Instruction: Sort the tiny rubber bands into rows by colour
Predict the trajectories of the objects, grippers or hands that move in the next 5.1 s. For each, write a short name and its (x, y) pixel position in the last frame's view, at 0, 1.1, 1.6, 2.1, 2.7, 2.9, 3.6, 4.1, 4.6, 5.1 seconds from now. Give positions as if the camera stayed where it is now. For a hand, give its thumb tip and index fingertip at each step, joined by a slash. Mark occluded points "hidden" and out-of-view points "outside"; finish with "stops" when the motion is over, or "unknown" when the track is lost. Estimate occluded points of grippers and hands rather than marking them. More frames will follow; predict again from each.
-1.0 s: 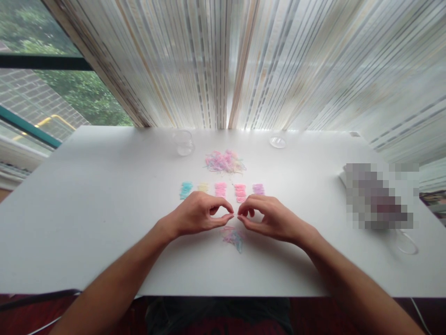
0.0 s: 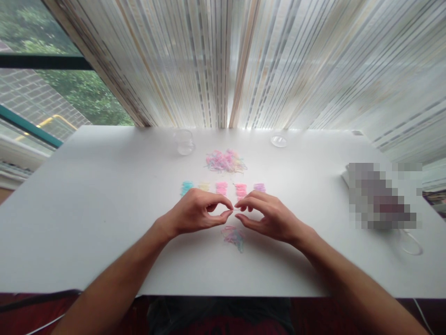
tiny pink rubber band: (234, 211) (234, 207) (234, 206) (219, 195) (231, 202) (235, 204) (234, 204) (230, 196) (226, 193) (209, 189)
left hand: (225, 211)/(230, 212) (224, 208)/(227, 209) (223, 208)/(226, 208) (212, 196)/(214, 195) (225, 203)/(226, 202) (232, 206)/(232, 205) (225, 204)/(228, 202) (221, 198)/(223, 197) (219, 196)/(220, 195) (202, 191)/(203, 191)
right hand: (239, 215)/(238, 212) (244, 208)/(242, 211) (245, 206)/(243, 212) (250, 199)/(247, 202) (240, 207)/(239, 201) (242, 206)/(241, 208) (244, 204)/(241, 208) (279, 168)/(274, 171) (270, 169)/(269, 173) (269, 169)/(268, 174)

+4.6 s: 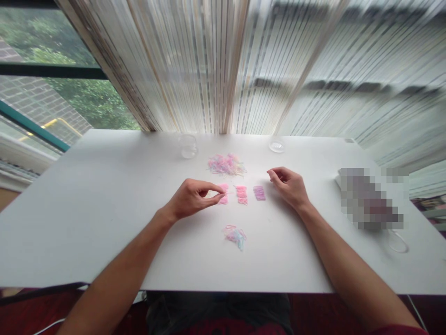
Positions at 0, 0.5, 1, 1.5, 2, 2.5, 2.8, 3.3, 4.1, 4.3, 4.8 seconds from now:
tiny pink rubber band: (229, 194) (213, 189) (217, 204) (215, 215) (234, 228) (238, 227) (238, 224) (244, 201) (223, 200) stops
left hand: (221, 197)/(223, 195) (206, 191)/(207, 191) (210, 206)/(211, 205) (207, 217)/(209, 217) (226, 231)/(230, 229) (230, 231)/(232, 229) (230, 225)/(231, 224) (236, 202)/(237, 201) (215, 202)/(215, 203) stops
right hand: (269, 172)/(268, 176) (268, 172)/(267, 177) (270, 173)/(267, 178) (263, 181)/(260, 186) (241, 233)/(239, 235) (246, 231)/(244, 232) (249, 229)/(246, 223) (270, 232)/(263, 232) (268, 232)/(263, 232) stops

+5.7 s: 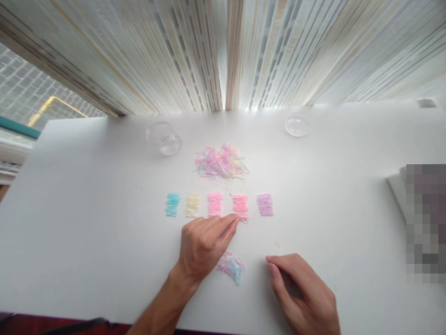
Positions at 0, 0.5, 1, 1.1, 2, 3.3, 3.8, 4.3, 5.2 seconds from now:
tiny pink rubber band: hidden hidden hidden hidden (225, 278) (213, 222) (240, 217) (241, 218) hidden
left hand: (232, 220)/(235, 219) (228, 223)/(230, 219) (210, 268)/(214, 259) (211, 266)/(215, 261) (218, 280)/(224, 272) (200, 224)/(205, 218) (229, 218)/(235, 214) (231, 220)/(236, 216) (216, 230)/(222, 225)
right hand: (274, 268)/(268, 267) (273, 266)/(268, 266) (269, 268)/(264, 268) (269, 267)/(263, 266) (234, 284)/(225, 280) (250, 268)/(242, 265) (262, 261)/(255, 257) stops

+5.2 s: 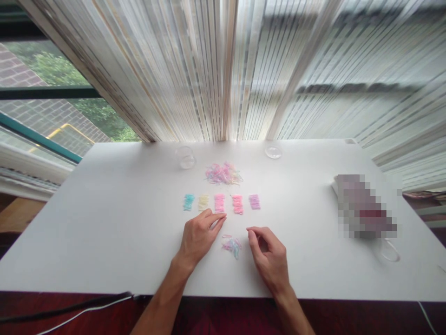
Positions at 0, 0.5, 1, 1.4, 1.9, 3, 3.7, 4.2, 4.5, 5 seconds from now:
tiny coral pink rubber band: (226, 235) (226, 235) (231, 240) (233, 237) (233, 237) (237, 218) (239, 214) stops
left hand: (221, 218)/(225, 216) (221, 237)/(223, 237) (225, 241)/(229, 241) (228, 241)/(230, 239) (227, 239)/(229, 239) (230, 223)/(233, 221) (233, 216)/(236, 212) stops
right hand: (252, 232)/(247, 233) (246, 236)/(242, 236) (237, 242)/(234, 240) (238, 243)/(234, 241) (239, 241)/(236, 240) (250, 232)/(250, 223) (248, 233)/(245, 229) stops

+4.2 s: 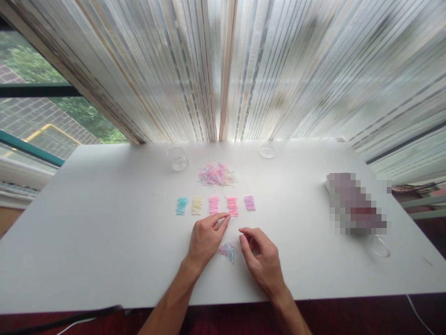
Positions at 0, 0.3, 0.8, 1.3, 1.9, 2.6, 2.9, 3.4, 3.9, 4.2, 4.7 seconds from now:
left hand: (228, 218)/(229, 216) (227, 218)/(229, 217) (228, 218)/(229, 216) (227, 217)/(228, 216) (229, 218)/(230, 217) (229, 217)/(230, 216) (228, 218)/(230, 217) (228, 219)/(231, 214) (219, 226)/(221, 223) (205, 246)/(210, 244) (216, 254)/(216, 244)
right hand: (243, 237)/(239, 233) (243, 237)/(239, 234) (243, 238)/(238, 235) (242, 238)/(237, 236) (242, 238)/(237, 236) (241, 238)/(236, 236) (241, 238)/(236, 236) (240, 238)/(236, 237) (244, 231)/(240, 225) (240, 218)/(238, 219) (241, 221)/(239, 223)

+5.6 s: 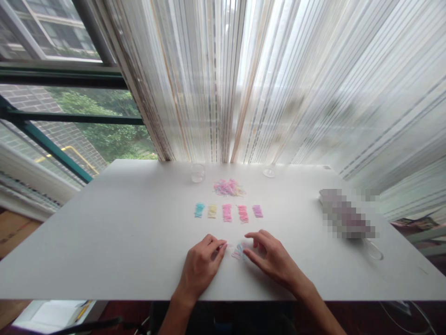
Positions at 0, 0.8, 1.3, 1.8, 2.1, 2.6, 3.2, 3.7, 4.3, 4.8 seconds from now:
tiny pale pink rubber band: hidden hidden hidden hidden hidden (223, 253) (235, 256) (237, 254) stops
left hand: (222, 246)/(226, 246) (225, 255)/(228, 244) (231, 253)/(236, 247) (220, 246)/(229, 240) (220, 258)/(224, 250) (219, 254)/(220, 256) (232, 257)/(233, 260) (231, 257)/(233, 257) stops
right hand: (246, 249)/(244, 239) (244, 255)/(240, 244) (247, 251)/(240, 248) (246, 250)/(238, 246) (242, 255)/(237, 249) (244, 254)/(238, 250) (242, 256)/(237, 256) stops

